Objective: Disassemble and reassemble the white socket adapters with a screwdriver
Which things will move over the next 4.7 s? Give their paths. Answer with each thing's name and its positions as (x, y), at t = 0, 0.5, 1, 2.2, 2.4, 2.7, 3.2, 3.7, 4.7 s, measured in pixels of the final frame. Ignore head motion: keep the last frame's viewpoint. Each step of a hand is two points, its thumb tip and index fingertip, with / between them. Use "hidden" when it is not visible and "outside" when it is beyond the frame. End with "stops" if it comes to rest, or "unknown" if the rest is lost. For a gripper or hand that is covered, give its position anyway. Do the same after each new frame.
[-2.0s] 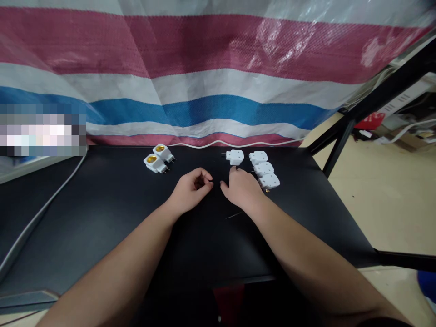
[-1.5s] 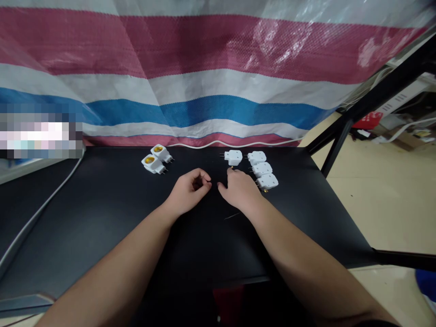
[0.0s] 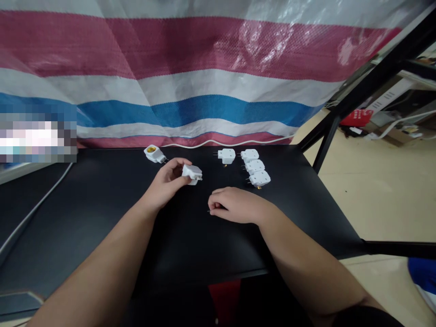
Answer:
white socket adapter: (192, 174) (196, 183) (191, 180) (179, 176) (180, 178) (181, 183) (178, 185) (180, 186) (182, 184)
small blue-handled screwdriver: (210, 212) (214, 190) (223, 171) (210, 178) (210, 179) (212, 181) (216, 183) stops
left hand: (191, 179)/(191, 165) (200, 191)/(199, 177) (191, 185)/(199, 171) (174, 169)/(182, 163) (178, 173)/(183, 164) (188, 185)/(190, 174) (190, 188)/(191, 180) (192, 186)/(194, 179) (197, 181)/(195, 178)
right hand: (214, 213)/(219, 216) (214, 176)/(216, 177) (214, 175)/(206, 175) (210, 183)/(210, 183) (209, 184)/(209, 185) (213, 178)/(214, 182) (216, 179)/(222, 180) (215, 179)/(223, 181) (213, 181)/(217, 189)

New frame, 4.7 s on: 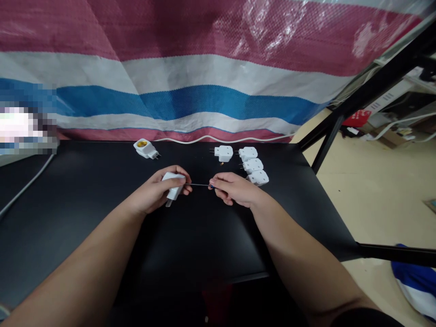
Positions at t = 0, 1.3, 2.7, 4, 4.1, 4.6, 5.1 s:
white socket adapter: (174, 184) (169, 182) (220, 188) (208, 186) (208, 187) (208, 187) (203, 185)
small blue-handled screwdriver: (209, 185) (208, 174) (262, 183) (249, 179) (250, 180) (251, 182) (249, 183)
left hand: (190, 181)/(188, 178) (183, 172)/(182, 172) (242, 182)/(232, 179) (227, 182)/(221, 178) (226, 180)/(221, 176) (227, 183)/(221, 177) (223, 176)/(218, 174)
right hand: (208, 181)/(212, 190) (212, 176)/(210, 174) (262, 183)/(263, 188) (252, 181)/(254, 181) (252, 181)/(253, 180) (255, 174)/(258, 192) (250, 187)/(253, 186)

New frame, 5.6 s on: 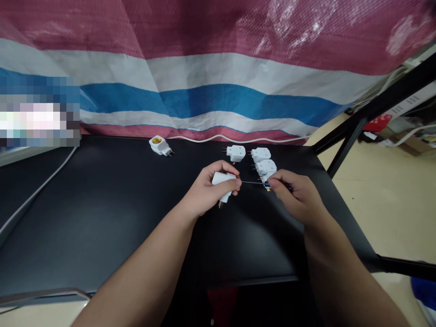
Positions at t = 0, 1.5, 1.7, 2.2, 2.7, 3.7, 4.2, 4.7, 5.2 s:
white socket adapter: (223, 184) (216, 181) (215, 181) (215, 181) (210, 179) (191, 178) stops
small blue-handled screwdriver: (265, 183) (259, 180) (259, 182) (256, 184) (250, 181) (232, 177) stops
left hand: (242, 181)/(236, 177) (235, 175)/(229, 172) (235, 176)/(229, 173) (233, 175)/(228, 173) (232, 176)/(225, 173) (210, 171)/(204, 169) (206, 169)/(202, 167) (206, 172)/(204, 168) (208, 172)/(204, 169)
right hand: (267, 181)/(267, 189) (262, 184)/(259, 181) (264, 178)/(254, 179) (260, 180)/(250, 179) (252, 179)/(245, 179) (231, 177)/(235, 182) (232, 172)/(237, 188) (232, 173)/(238, 188) (229, 179)/(236, 183)

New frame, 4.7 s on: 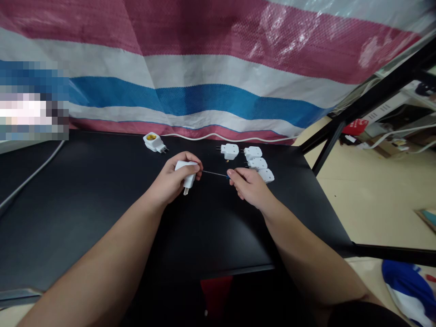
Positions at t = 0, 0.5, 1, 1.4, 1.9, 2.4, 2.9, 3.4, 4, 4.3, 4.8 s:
white socket adapter: (187, 173) (187, 173) (189, 174) (190, 174) (190, 175) (189, 175) (184, 170) (183, 171) (190, 182) (186, 175) (186, 174)
small blue-handled screwdriver: (227, 175) (225, 174) (225, 174) (223, 178) (220, 180) (220, 183) (220, 186) (219, 183) (219, 179) (222, 183) (218, 181)
tiny metal screw: hidden hidden hidden hidden hidden hidden (200, 181) (203, 174) (207, 196) (207, 196) hidden
left hand: (202, 167)/(199, 164) (204, 168)/(200, 165) (206, 169)/(201, 167) (207, 170)/(200, 167) (207, 170)/(201, 169) (204, 168)/(198, 170) (187, 156)/(190, 158) (186, 159)/(190, 160) (205, 166)/(200, 170) (196, 160)/(192, 162) (195, 158)/(192, 161)
right hand: (226, 169)/(232, 184) (223, 175)/(230, 179) (226, 174)/(227, 176) (223, 175)/(223, 181) (220, 180)/(221, 184) (220, 188)/(218, 185) (219, 189)/(222, 188) (219, 186)/(221, 187) (218, 182)/(220, 184) (221, 185)/(222, 186) (208, 202)/(206, 204)

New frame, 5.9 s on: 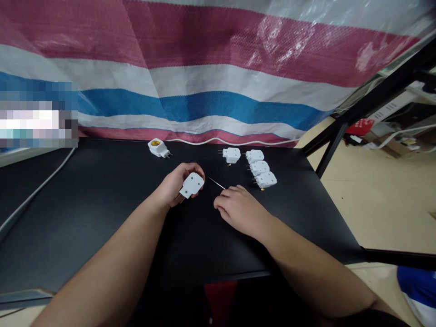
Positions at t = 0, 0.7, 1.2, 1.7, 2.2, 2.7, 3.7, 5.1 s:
white socket adapter: (192, 184) (192, 186) (203, 193) (205, 193) (207, 192) (208, 191) (194, 176) (185, 175)
small blue-handled screwdriver: (223, 187) (219, 185) (226, 188) (227, 192) (228, 192) (229, 191) (226, 189) (235, 171)
left hand: (197, 166)/(203, 175) (199, 167)/(204, 176) (214, 196)/(214, 188) (216, 200)/(217, 190) (215, 200)/(217, 189) (214, 200)/(218, 184) (207, 174)/(196, 167) (188, 165)/(192, 161)
right hand: (221, 206)/(217, 211) (218, 202)/(216, 207) (220, 190)/(217, 193) (217, 193)/(216, 197) (217, 194)/(216, 194) (217, 194)/(220, 192) (226, 195)/(225, 192) (236, 172)/(237, 172)

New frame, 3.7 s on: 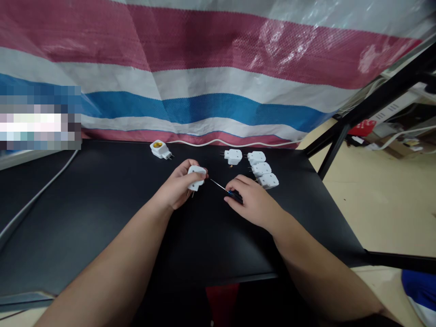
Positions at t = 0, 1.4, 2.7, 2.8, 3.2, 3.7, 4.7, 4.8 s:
white socket adapter: (196, 177) (187, 177) (196, 185) stops
small blue-handled screwdriver: (228, 191) (237, 173) (234, 180) stops
left hand: (208, 176)/(198, 169) (190, 167)/(194, 163) (212, 185)/(207, 182) (213, 186)/(207, 182) (211, 184)/(208, 183) stops
right hand: (228, 196)/(226, 194) (238, 174)/(238, 174) (230, 181)/(234, 182) (231, 182)/(234, 181) (230, 181)/(232, 181) (230, 184)/(233, 186) (232, 176)/(231, 182) (232, 174)/(233, 187)

